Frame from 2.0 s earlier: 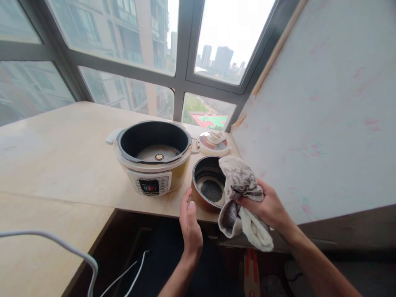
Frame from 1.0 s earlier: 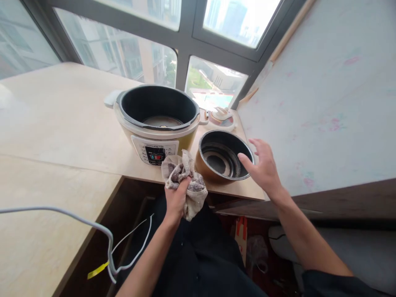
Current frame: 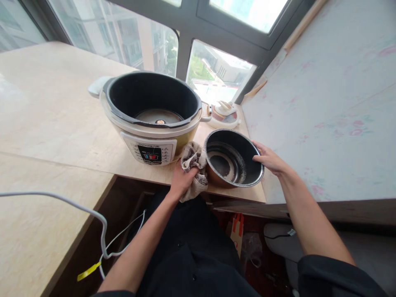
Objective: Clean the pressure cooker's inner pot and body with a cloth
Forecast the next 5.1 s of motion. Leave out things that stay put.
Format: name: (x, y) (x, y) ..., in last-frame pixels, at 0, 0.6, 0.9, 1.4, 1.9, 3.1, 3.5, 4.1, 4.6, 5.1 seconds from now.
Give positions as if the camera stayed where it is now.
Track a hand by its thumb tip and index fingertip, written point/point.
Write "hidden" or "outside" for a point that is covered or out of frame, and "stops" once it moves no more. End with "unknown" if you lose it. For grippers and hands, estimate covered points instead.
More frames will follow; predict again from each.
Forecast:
dark metal inner pot: (233, 159) (235, 160) (234, 161) (231, 160) (231, 159) (233, 162) (233, 165) (234, 169) (237, 169) (238, 170)
left hand: (198, 166)/(197, 161) (200, 169)/(195, 161) (199, 171)/(196, 165) (198, 170)/(196, 165) (200, 172)/(196, 164) (199, 168)/(197, 163) (202, 170)/(197, 161) (198, 162)/(196, 153) (198, 161)/(198, 154) (194, 168)/(192, 156)
right hand: (251, 159)/(244, 142) (249, 171)/(255, 157) (252, 171)/(250, 153) (249, 156)/(240, 140) (245, 172)/(252, 155) (249, 157)/(255, 144) unknown

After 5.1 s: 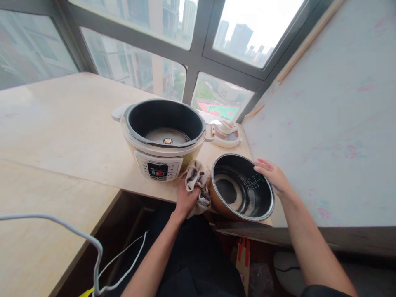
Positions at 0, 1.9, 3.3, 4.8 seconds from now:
stained off-white cloth: (197, 184) (224, 192) hidden (174, 136)
dark metal inner pot: (241, 188) (233, 177) stops
left hand: (198, 184)/(196, 173) (229, 190)/(218, 174) (114, 116)/(113, 106) (121, 111)/(121, 107)
right hand: (253, 168)/(254, 161) (263, 186)/(267, 165) unknown

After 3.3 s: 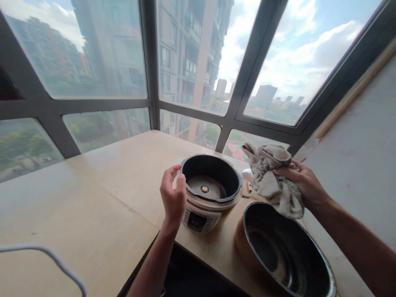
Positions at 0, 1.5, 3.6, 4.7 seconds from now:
stained off-white cloth: hidden (213, 185) (202, 196) (193, 166)
left hand: (182, 174)/(181, 166) (178, 163)/(177, 158) (180, 160)/(178, 159) (179, 163)/(178, 159)

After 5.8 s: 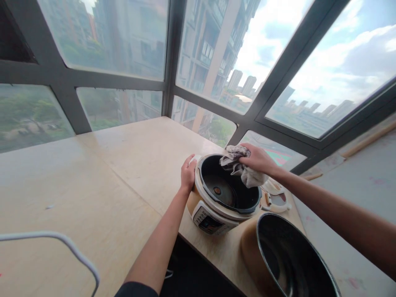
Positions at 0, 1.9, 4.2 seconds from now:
stained off-white cloth: (241, 165) (267, 232) (186, 178)
left hand: (195, 160)/(195, 155) (198, 160)/(198, 158) (185, 176)/(177, 170)
right hand: (241, 158)/(237, 147) (271, 233)/(260, 212) (245, 179)/(244, 175)

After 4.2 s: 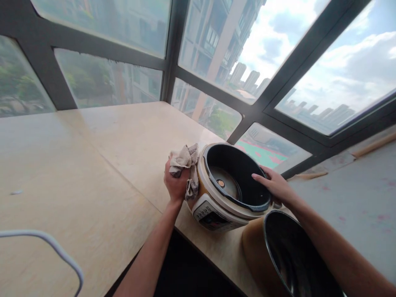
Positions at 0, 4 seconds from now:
stained off-white cloth: (186, 167) (179, 160)
white and gold pressure cooker body: (230, 186) (223, 173)

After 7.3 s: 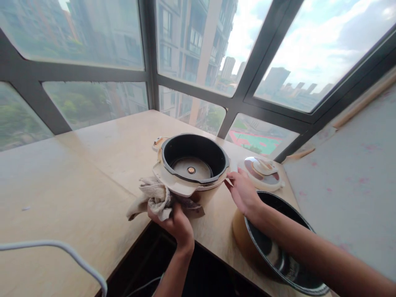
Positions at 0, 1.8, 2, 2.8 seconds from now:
stained off-white cloth: (157, 199) (151, 186) (160, 191) (150, 169)
white and gold pressure cooker body: (194, 169) (186, 160) (186, 160) (193, 163)
left hand: (174, 201)/(151, 198) (172, 186)/(150, 186) (181, 190)/(156, 187) (165, 172)/(152, 170)
right hand: (227, 173)/(231, 166) (210, 129)/(208, 133) (194, 124)/(194, 128) (208, 141)/(209, 143)

